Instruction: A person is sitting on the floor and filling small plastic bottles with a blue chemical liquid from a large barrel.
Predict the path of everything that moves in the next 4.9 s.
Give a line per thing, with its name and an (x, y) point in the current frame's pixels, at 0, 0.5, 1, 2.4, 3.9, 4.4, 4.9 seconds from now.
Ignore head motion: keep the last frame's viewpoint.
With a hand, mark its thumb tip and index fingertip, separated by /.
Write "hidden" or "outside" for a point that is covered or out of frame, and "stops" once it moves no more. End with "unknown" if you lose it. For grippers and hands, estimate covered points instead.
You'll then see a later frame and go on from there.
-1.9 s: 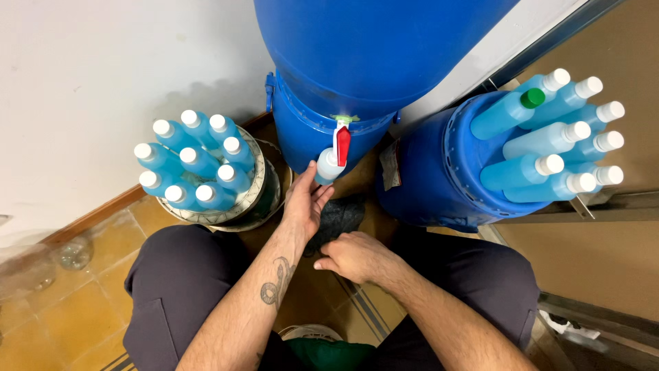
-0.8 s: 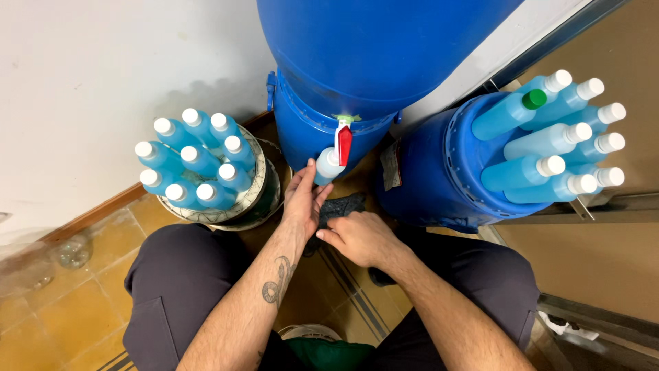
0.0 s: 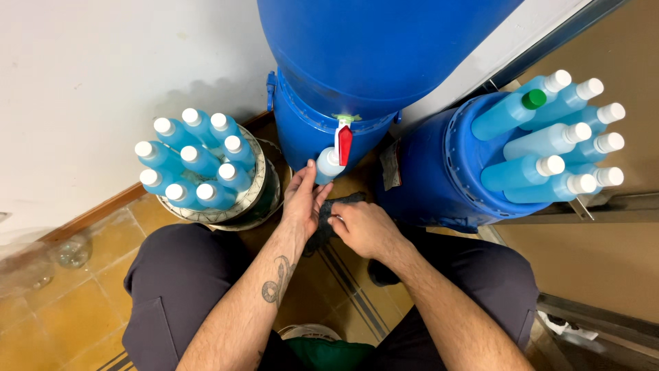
small translucent plastic bottle: (327, 167) (328, 166) (329, 166) (333, 173) (338, 185) (339, 183) (392, 181)
white screw cap: hidden (372, 173) (377, 161) (384, 161) (349, 176) (351, 178) (419, 166)
left hand: (311, 161)/(315, 168) (313, 159)/(318, 167) (315, 160)/(322, 168) (352, 177)/(335, 154) (359, 192)/(343, 168) (355, 196)/(341, 169) (370, 216)/(358, 166)
right hand: (331, 221)/(335, 226) (342, 173)/(354, 152) (327, 160)/(355, 135) (377, 167)/(370, 159) (355, 180)/(379, 205) (343, 186)/(355, 174) (404, 169)/(413, 158)

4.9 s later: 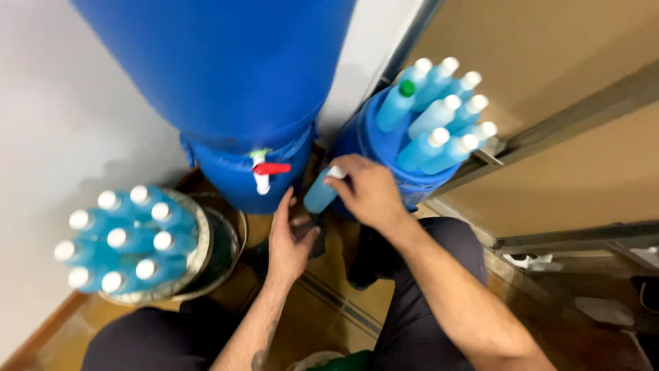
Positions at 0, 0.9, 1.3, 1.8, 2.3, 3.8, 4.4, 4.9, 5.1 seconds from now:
small translucent plastic bottle: (321, 193) (398, 131) stops
small translucent plastic bottle: (429, 120) (432, 115) (441, 92) (303, 222) (285, 221) (268, 199) stops
white screw cap: (337, 172) (414, 113) stops
white screw cap: (452, 102) (463, 81) (468, 71) (310, 211) (286, 215) (304, 179) (286, 218) (294, 245) (294, 257)
left hand: (317, 230)/(290, 189) (311, 220)/(310, 207) (310, 221)/(311, 208) (327, 229)/(312, 199) (306, 229)/(295, 204) (287, 203)/(260, 183) (281, 203)/(263, 186) (284, 210)/(262, 186) (277, 220)/(261, 194)
right hand: (326, 178)/(331, 166) (436, 92)/(453, 88) (453, 84)/(467, 77) (300, 225)/(320, 211) (287, 212)/(273, 196) (274, 172)/(269, 157) (273, 204)/(278, 169) (274, 236)/(271, 196) (270, 260)/(264, 257)

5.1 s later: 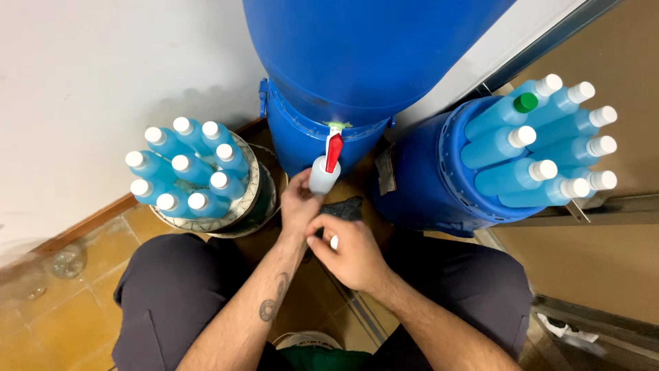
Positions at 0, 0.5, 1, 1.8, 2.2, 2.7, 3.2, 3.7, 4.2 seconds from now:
left hand: (325, 198)/(317, 167) (305, 167)/(314, 168) stops
right hand: (310, 236)/(306, 232) (319, 295)/(337, 290) (316, 290)/(332, 284) (317, 289)/(324, 277) (318, 288)/(323, 276) (323, 277)/(310, 267) (316, 272)/(310, 267) (321, 232)/(312, 231) (339, 189)/(337, 185)

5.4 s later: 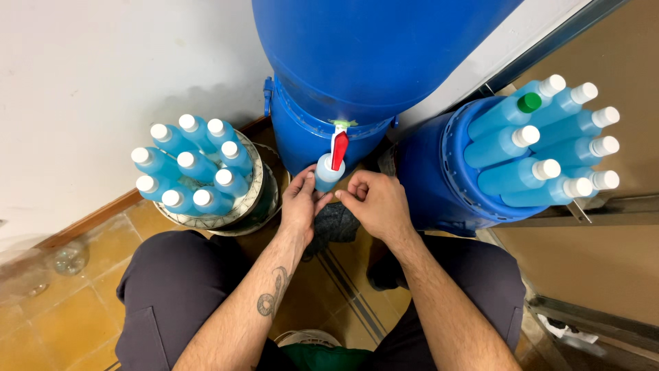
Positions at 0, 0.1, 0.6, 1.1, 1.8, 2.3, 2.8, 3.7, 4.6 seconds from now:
small translucent plastic bottle: (327, 174) (328, 174) (328, 173) (325, 172) (326, 172) (330, 174) (340, 198) (337, 193) (354, 194)
white screw cap: hidden hidden (371, 177) (371, 175) (378, 174) (387, 165) (357, 188) (350, 186) (367, 192)
red tap handle: (340, 149) (340, 149) (340, 149) (341, 149) (346, 149) (355, 145) stops
left hand: (310, 174)/(319, 167) (310, 174)/(319, 167) (312, 174)/(320, 166) (320, 185)/(320, 164) (348, 176)/(325, 154) (352, 178)/(330, 155) (367, 211)/(354, 182) (358, 206)/(343, 178) (358, 214)/(359, 178)
right hand: (340, 196)/(349, 199) (339, 196)/(349, 198) (327, 167)/(350, 146) (325, 163)/(353, 143) (340, 164)/(358, 139) (363, 160)/(362, 141) (353, 186)/(342, 173) (340, 200)/(369, 207) (352, 196)/(365, 184)

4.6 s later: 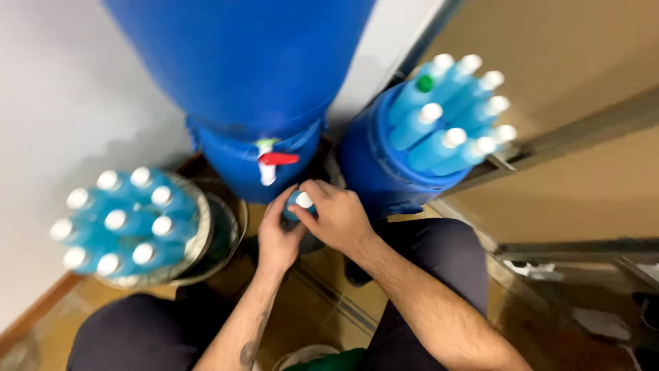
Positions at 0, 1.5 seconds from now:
small translucent plastic bottle: (295, 205) (454, 123)
white screw cap: (305, 200) (469, 110)
left hand: (309, 222)/(300, 187) (318, 222)/(317, 210)
right hand: (296, 207)/(304, 193) (370, 172)/(372, 173)

